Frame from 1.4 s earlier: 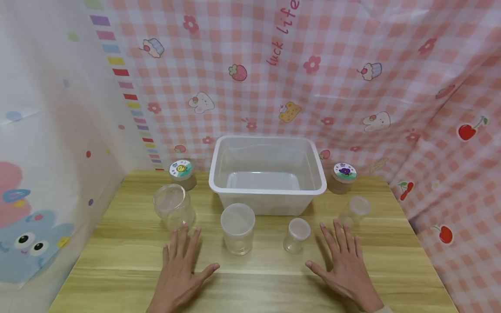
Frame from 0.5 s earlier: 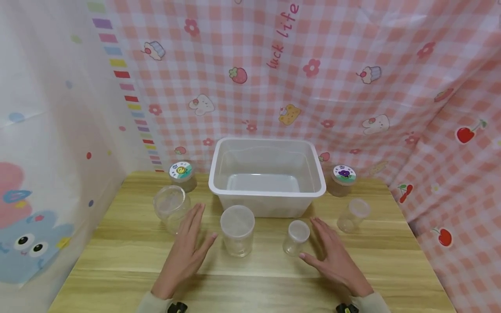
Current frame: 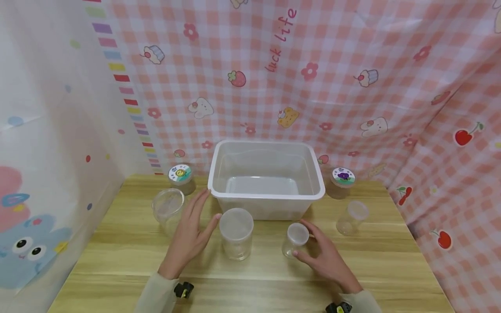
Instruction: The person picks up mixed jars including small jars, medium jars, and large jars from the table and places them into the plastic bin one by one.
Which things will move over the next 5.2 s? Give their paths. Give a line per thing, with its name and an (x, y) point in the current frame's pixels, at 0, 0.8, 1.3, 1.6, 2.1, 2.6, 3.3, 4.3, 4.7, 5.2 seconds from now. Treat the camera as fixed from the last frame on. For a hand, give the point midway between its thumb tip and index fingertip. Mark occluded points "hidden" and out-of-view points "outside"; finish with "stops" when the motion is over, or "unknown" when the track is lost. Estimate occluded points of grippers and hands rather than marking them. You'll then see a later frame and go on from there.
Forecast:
small clear jar with translucent lid: (295, 240) (295, 240) (294, 240) (294, 239) (294, 231) (295, 220) (297, 197) (295, 172) (292, 172) (262, 184)
left hand: (215, 201) (222, 193) stops
right hand: (293, 231) (291, 234) (290, 234) (291, 232) (292, 224) (293, 215) (296, 193) (290, 170) (286, 171) (285, 173)

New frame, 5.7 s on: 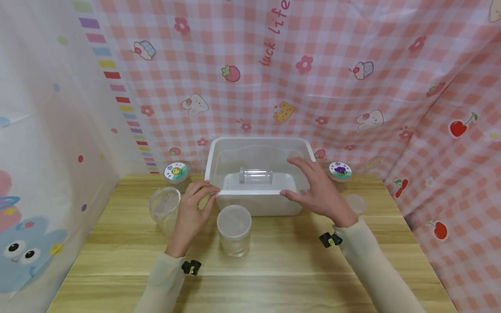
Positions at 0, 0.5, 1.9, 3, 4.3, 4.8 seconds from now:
large clear jar with translucent lid: (234, 230) (234, 230) (234, 230) (235, 229) (243, 223) (250, 215)
right hand: (282, 176) (275, 187) (253, 223) (239, 224) (248, 218) (255, 210)

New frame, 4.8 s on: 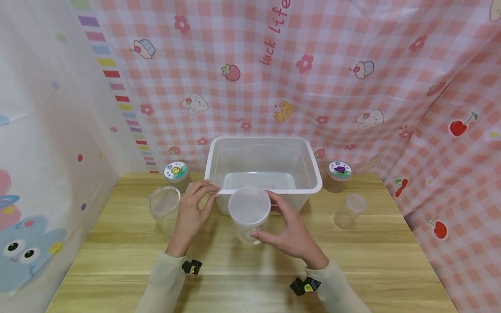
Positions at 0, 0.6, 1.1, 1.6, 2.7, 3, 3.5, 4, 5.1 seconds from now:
large clear jar with translucent lid: (250, 214) (258, 204) (271, 189) (279, 174) (282, 159) (281, 159) (272, 173) (274, 181) (274, 181)
right hand: (255, 209) (263, 201) (274, 187) (283, 173) (280, 157) (279, 158) (275, 166) (280, 166) (313, 171)

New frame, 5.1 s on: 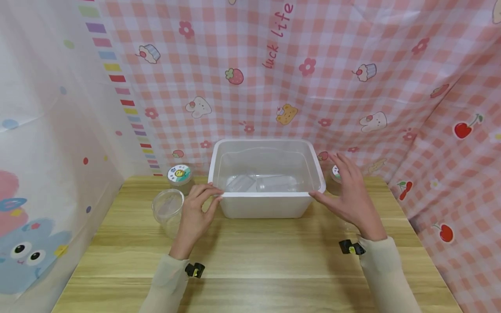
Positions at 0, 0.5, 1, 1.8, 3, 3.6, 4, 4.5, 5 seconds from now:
small clear jar with translucent lid: (355, 212) (355, 212) (355, 212) (355, 212) (351, 212) (349, 210) (347, 207) (346, 201) (346, 189)
right hand: (316, 174) (335, 178) (349, 184) (355, 197) (348, 201) (346, 199) (345, 196) (344, 189) (343, 181)

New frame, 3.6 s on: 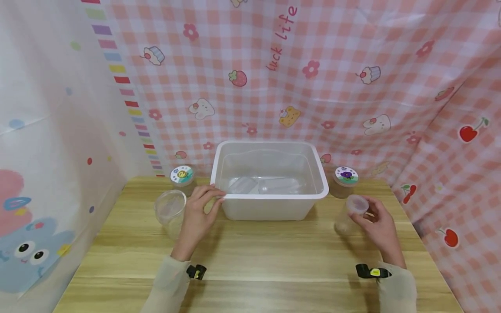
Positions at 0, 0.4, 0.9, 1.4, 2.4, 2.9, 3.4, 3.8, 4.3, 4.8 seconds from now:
small clear jar with translucent lid: (352, 213) (351, 210) (349, 204) (349, 192) (344, 176) (332, 169) (321, 163) (315, 159) (305, 156) (298, 153)
right hand: (349, 202) (348, 199) (347, 192) (346, 184) (340, 169) (326, 162) (314, 156) (306, 153) (294, 151) (288, 149)

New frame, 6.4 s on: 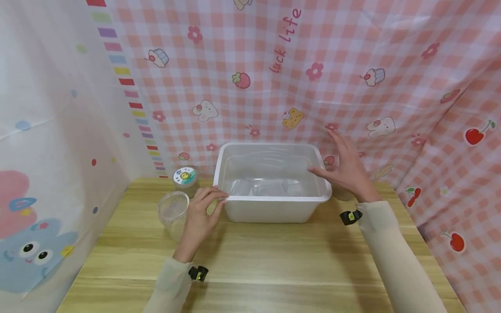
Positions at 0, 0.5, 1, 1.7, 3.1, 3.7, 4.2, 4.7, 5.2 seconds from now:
short jar with purple grape label lid: (347, 181) (347, 181) (347, 181) (347, 181) (350, 183) (351, 184) (351, 180) (351, 175) (352, 168)
right hand: (313, 149) (328, 154) (342, 160) (345, 174) (349, 178) (351, 178) (348, 174) (347, 169) (348, 163)

